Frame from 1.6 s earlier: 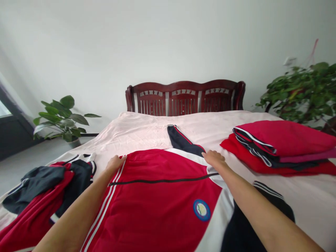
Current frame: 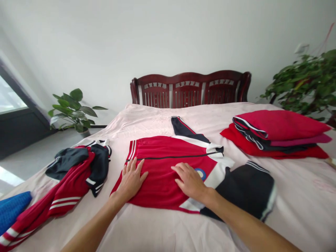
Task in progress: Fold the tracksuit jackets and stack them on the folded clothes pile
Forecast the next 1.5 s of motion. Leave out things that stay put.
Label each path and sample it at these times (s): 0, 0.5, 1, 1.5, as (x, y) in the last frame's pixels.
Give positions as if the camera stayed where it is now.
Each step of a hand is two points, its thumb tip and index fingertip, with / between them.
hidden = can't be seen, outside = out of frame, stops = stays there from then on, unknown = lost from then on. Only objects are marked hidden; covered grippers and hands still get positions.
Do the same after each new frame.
left hand: (145, 172)/(142, 160) (141, 180)/(137, 167) (152, 204)/(157, 184) (162, 186)/(164, 176)
right hand: (178, 178)/(172, 167) (176, 214)/(171, 212) (197, 183)/(199, 169) (186, 188)/(184, 172)

